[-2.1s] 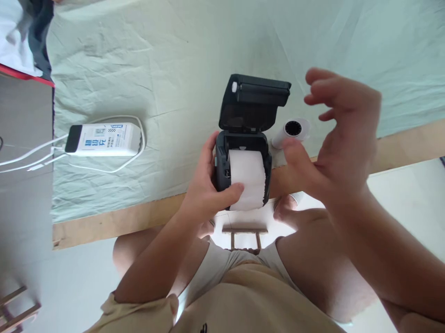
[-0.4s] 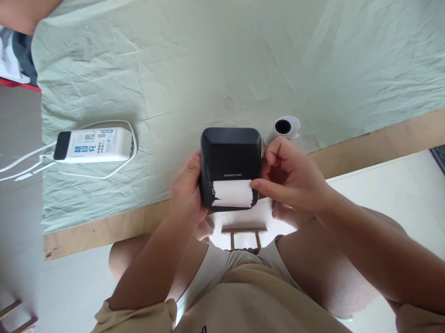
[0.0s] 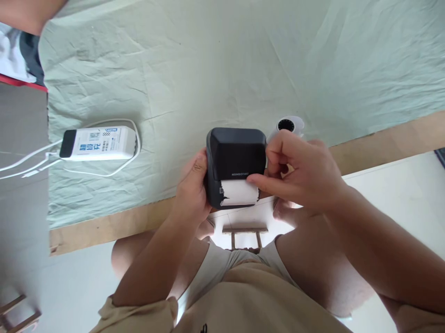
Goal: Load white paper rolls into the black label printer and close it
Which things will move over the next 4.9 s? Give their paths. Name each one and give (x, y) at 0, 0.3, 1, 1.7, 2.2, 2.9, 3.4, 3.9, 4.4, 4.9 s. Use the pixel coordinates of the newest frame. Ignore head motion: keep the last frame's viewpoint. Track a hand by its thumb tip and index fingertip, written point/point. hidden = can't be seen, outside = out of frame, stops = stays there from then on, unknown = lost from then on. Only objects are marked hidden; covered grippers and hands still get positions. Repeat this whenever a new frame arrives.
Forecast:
white paper roll with narrow core: (239, 191) (238, 187) (244, 164) (329, 102) (315, 109) stops
white paper roll with wide black core: (286, 128) (286, 128) (286, 128) (286, 128) (282, 130) (247, 149) (242, 153) (239, 163) (241, 162) (243, 168)
left hand: (218, 143)/(222, 158) (218, 145)/(215, 166) (218, 147)/(225, 150) (214, 148)/(223, 147) (215, 148)/(224, 148) (230, 158)/(232, 142) (227, 161)/(230, 143) (236, 169)/(221, 137) (230, 162)/(219, 136) (242, 176)/(220, 135)
right hand: (251, 176)/(282, 169) (253, 167)/(282, 175) (251, 167)/(239, 149) (306, 112)/(318, 96) (272, 144)/(278, 117) (252, 154)/(257, 154) (259, 152)/(250, 158) (238, 215)/(242, 190) (247, 178)/(249, 189) (275, 157)/(291, 95)

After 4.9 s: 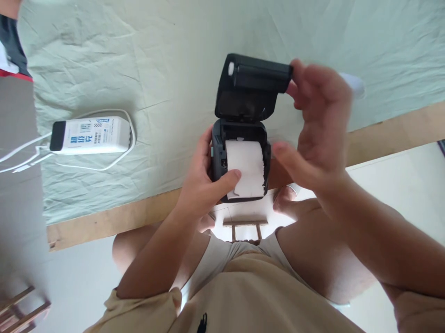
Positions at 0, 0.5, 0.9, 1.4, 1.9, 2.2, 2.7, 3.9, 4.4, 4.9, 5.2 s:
white paper roll with narrow core: (352, 87) (352, 87) (352, 87) (352, 87) (352, 87) (352, 87) (352, 87) (327, 92) (348, 67) (258, 130) (238, 145)
white paper roll with wide black core: (244, 159) (245, 187) (244, 184) (240, 178) (237, 174) (238, 150) (248, 147) (281, 112) stops
left hand: (243, 168)/(219, 125) (242, 151)/(232, 134) (234, 146)/(228, 131) (205, 129)/(219, 144) (209, 130)/(217, 143) (206, 130)/(216, 145) (219, 137)/(224, 156) (219, 130)/(224, 143) (221, 135)/(224, 136) (222, 137)/(224, 149) (220, 143)/(225, 146)
right hand: (281, 146)/(303, 71) (257, 154)/(250, 123) (253, 159)/(247, 124) (253, 160)/(256, 129) (259, 147)/(261, 144) (271, 114)/(271, 116) (259, 151)/(242, 118) (312, 100)/(328, 69) (344, 73)/(346, 60) (262, 143)/(255, 111) (253, 142)/(245, 152)

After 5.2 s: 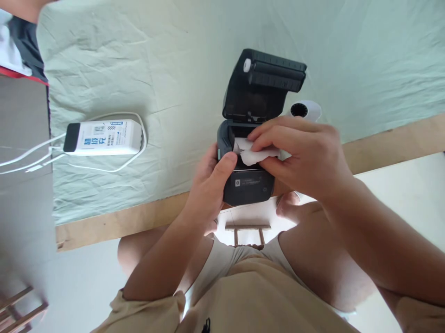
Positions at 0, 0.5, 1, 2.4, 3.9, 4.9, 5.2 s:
white paper roll with narrow core: (252, 150) (250, 160) (253, 165) (252, 182) hidden (344, 97) (344, 97)
white paper roll with wide black core: (299, 112) (299, 112) (299, 112) (299, 112) (299, 112) (298, 115) (332, 101)
left hand: (234, 147)/(236, 150) (249, 161)/(237, 143) (257, 175)/(231, 136) (225, 137)/(227, 158) (229, 143)/(234, 155) (235, 142)/(236, 149) (233, 145)/(234, 145)
right hand: (265, 147)/(259, 157) (255, 178)/(255, 190) (295, 144)/(318, 87) (260, 165)/(279, 158) unknown

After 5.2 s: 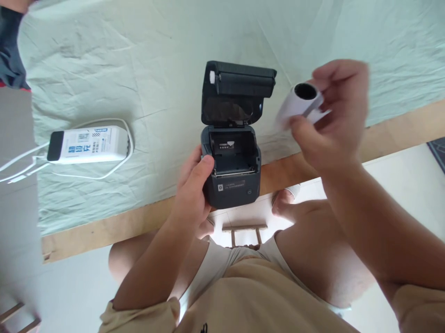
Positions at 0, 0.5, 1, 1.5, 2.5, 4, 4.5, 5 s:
white paper roll with wide black core: (298, 105) (238, 151) (236, 151) (231, 161) (237, 188) hidden (284, 127) (276, 124)
left hand: (214, 149)/(218, 149) (216, 151)/(220, 153) (215, 150)/(220, 155) (235, 167)/(223, 151) (225, 154)/(223, 146) (202, 140)/(218, 150) (206, 146)/(217, 150) (210, 149)/(219, 151)
right hand: (281, 126)/(301, 93) (247, 153)/(246, 152) (253, 151)/(249, 155) (241, 212)/(242, 192) (239, 165)/(235, 128) unknown

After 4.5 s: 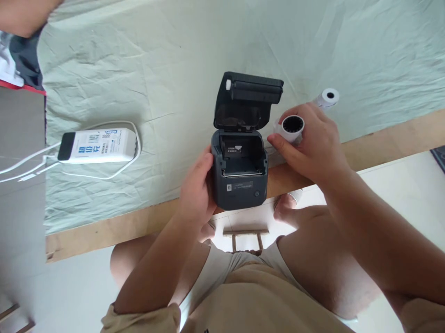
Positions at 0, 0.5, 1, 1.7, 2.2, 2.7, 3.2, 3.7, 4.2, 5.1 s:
white paper roll with narrow core: (326, 99) (326, 99) (319, 107) (285, 134) (248, 165) (244, 170) (249, 186) (248, 186) (242, 186) (248, 166)
left hand: (212, 148)/(223, 152) (217, 151)/(225, 153) (219, 148)/(228, 149) (233, 155)/(232, 147) (232, 158)/(229, 151) (248, 176)/(219, 136) (249, 177)/(222, 138) (237, 157)/(231, 145) (205, 142)/(225, 152) (215, 146)/(229, 155)
right hand: (265, 137)/(277, 127) (311, 115)/(333, 75) (301, 119)/(306, 95) unknown

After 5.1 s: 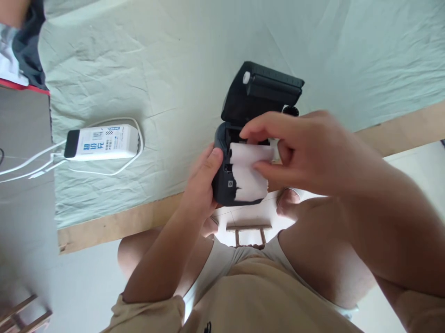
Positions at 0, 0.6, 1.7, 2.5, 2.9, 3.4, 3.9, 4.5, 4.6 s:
white paper roll with narrow core: (250, 157) (330, 92) (321, 92) stops
white paper roll with wide black core: (291, 112) (291, 112) (275, 136) (241, 159) (244, 161) (247, 183) stops
left hand: (217, 139)/(231, 149) (212, 140)/(232, 151) (230, 148)/(233, 149) (235, 152)/(229, 144) (247, 170)/(225, 137) (249, 171)/(228, 137) (241, 160)/(229, 139) (243, 161)/(231, 142) (244, 161)/(232, 142)
right hand: (264, 161)/(247, 143) (303, 105)/(316, 92) (270, 148)/(268, 116) (245, 180)/(248, 184) (277, 146)/(280, 131) (282, 138)/(276, 109) (251, 163)/(245, 127) stops

